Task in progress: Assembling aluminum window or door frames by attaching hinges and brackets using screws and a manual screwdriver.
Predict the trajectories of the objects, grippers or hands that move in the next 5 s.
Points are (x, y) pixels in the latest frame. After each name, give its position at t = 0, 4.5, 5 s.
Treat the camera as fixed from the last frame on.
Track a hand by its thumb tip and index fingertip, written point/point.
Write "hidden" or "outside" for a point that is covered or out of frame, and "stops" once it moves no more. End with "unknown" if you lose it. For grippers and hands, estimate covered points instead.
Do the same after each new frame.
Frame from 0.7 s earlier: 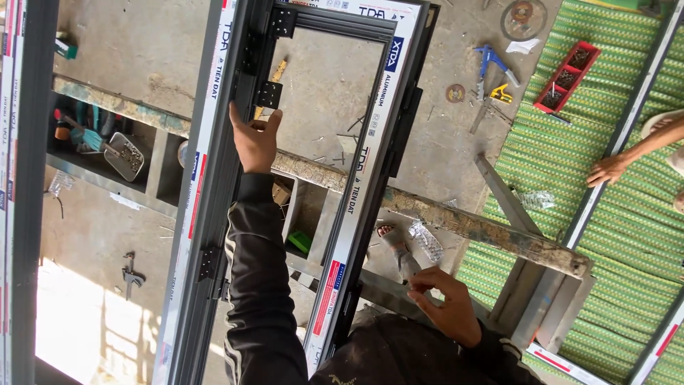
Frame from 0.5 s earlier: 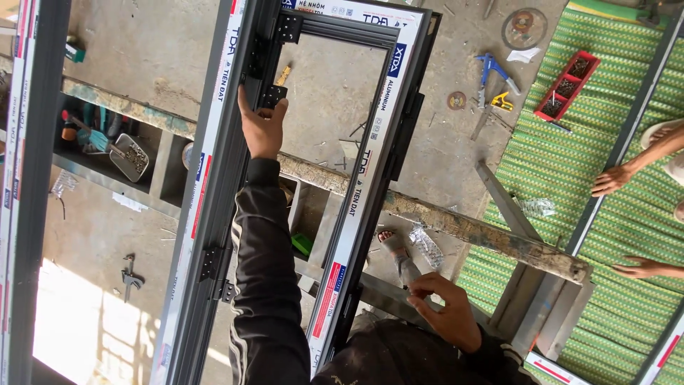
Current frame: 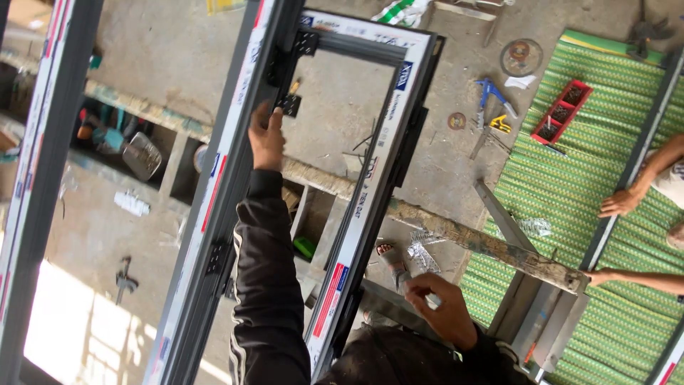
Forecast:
long screwdriver with orange handle: hidden outside (554, 344)
right hand: (406, 294)/(404, 286) outside (528, 368)/(549, 331)

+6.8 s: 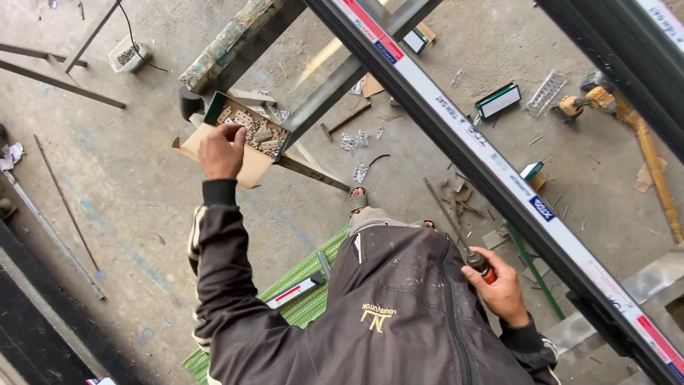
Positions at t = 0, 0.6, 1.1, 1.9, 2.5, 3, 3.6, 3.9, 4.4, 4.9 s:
long screwdriver with orange handle: (462, 237) (406, 223) (400, 228) (389, 225) (383, 223) (387, 224) (391, 229) (392, 230) (395, 238) (429, 257)
left hand: (244, 129)/(243, 129) (264, 133)/(266, 127) (265, 128)/(264, 125) (247, 133)/(245, 132) (233, 120)/(241, 123) (245, 116)/(245, 112) (241, 116)/(240, 114) (250, 118)/(248, 113) (247, 119)/(241, 121) (371, 196)/(377, 194)
right hand: (465, 271)/(469, 253) (412, 258)/(419, 238) (406, 262)/(413, 244) (401, 259)/(405, 239) (396, 256)/(400, 236) (397, 259)/(402, 239) (400, 259)/(404, 239) (399, 260)/(404, 240) (399, 263)/(405, 243) (438, 284)/(447, 266)

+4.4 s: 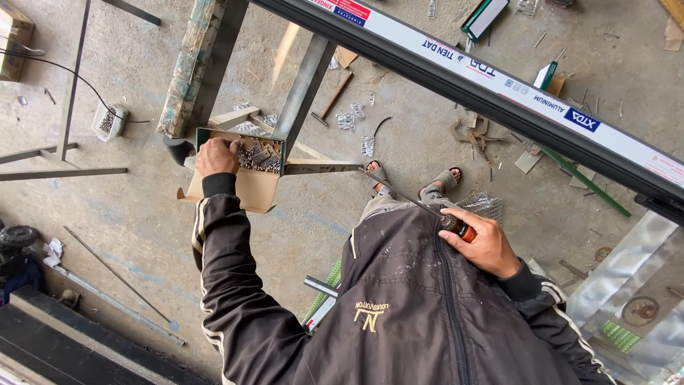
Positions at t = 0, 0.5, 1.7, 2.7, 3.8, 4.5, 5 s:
long screwdriver with orange handle: (430, 211) (466, 218) outside outside outside outside outside
small metal screw: hidden (395, 181) outside outside outside outside outside
left hand: (237, 143)/(233, 147) (389, 178)/(394, 172) outside outside outside outside outside
right hand: (443, 233)/(441, 210) (492, 242)/(495, 219) outside outside outside outside outside

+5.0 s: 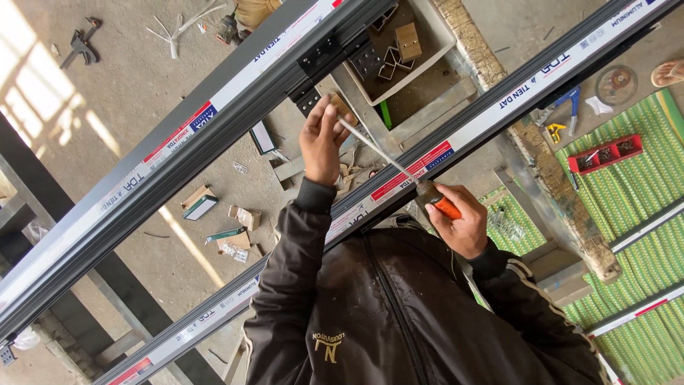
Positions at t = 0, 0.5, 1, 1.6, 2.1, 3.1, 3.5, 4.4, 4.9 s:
long screwdriver with orange handle: (400, 169) (381, 124) (377, 115) (374, 115) (375, 115) (258, 157) (254, 160) (249, 161) (327, 156)
small metal screw: (329, 110) (330, 51) (327, 45) (328, 46) (330, 45) hidden hidden hidden hidden
left hand: (329, 109)/(326, 96) (334, 54)/(315, 64) (333, 67)/(320, 65) (366, 92)/(371, 93) (371, 97)/(370, 104) (247, 159)/(245, 165) (242, 168)/(240, 172) (238, 166)/(236, 170) (332, 155)/(323, 136)
right hand: (428, 203)/(435, 184) (399, 167)/(407, 145) (394, 161)/(400, 139) (412, 159)/(407, 154) (409, 157)/(402, 156) (393, 163)/(398, 152) (394, 162)/(397, 153) (394, 160)/(396, 155) (355, 190)/(358, 161)

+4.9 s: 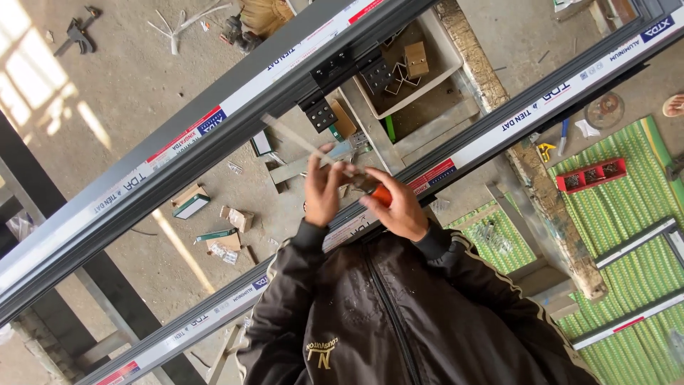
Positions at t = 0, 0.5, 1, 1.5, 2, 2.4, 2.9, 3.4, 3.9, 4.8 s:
long screwdriver with orange handle: (333, 163) (363, 134) (367, 138) (361, 137) (360, 127) (359, 136) (368, 134) (383, 121) (384, 120) (376, 118)
left hand: (338, 163)/(330, 143) (338, 95)/(340, 84) (335, 92)/(340, 104) (334, 37)/(319, 23) (331, 90)/(311, 27) (334, 92)/(313, 26) (339, 89)/(315, 11) (361, 75)/(329, 2) (363, 74)/(328, 4) (355, 76)/(326, 11)
right hand: (360, 198)/(364, 169) (381, 181)/(386, 153) (380, 181)/(393, 160) (376, 174)/(377, 164) (377, 166)/(387, 160) (372, 173)/(384, 170) (389, 171)/(392, 172) (401, 162)/(408, 150) (402, 161)/(399, 158) (400, 146)/(397, 169)

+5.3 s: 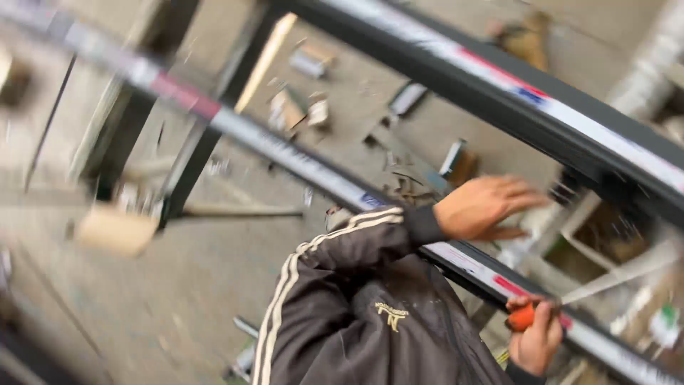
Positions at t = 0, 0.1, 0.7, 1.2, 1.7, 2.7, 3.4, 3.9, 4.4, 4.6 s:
long screwdriver with orange handle: (582, 291) (574, 290) (360, 200) (332, 205) (332, 216) (312, 218) (306, 218) (246, 202) (298, 220) (346, 240)
small metal screw: hidden hidden hidden hidden hidden hidden hidden (220, 234) (261, 242) hidden
left hand: (532, 238)/(551, 203) (440, 239)/(448, 213) (129, 210)/(132, 208) (153, 213)/(148, 210) (146, 212)/(140, 212) (147, 205)/(149, 202) (151, 203)/(153, 201) (216, 233)/(216, 230) (258, 248)/(262, 241) (288, 241)/(302, 240)
right hand: (548, 303)/(533, 301) (519, 291)/(523, 290) (338, 224)/(339, 225) (311, 233)/(312, 235) (311, 242)/(312, 244) (295, 240)/(298, 238) (293, 243)/(295, 242) (228, 227)/(233, 226) (271, 244)/(269, 246) (314, 255)/(307, 253)

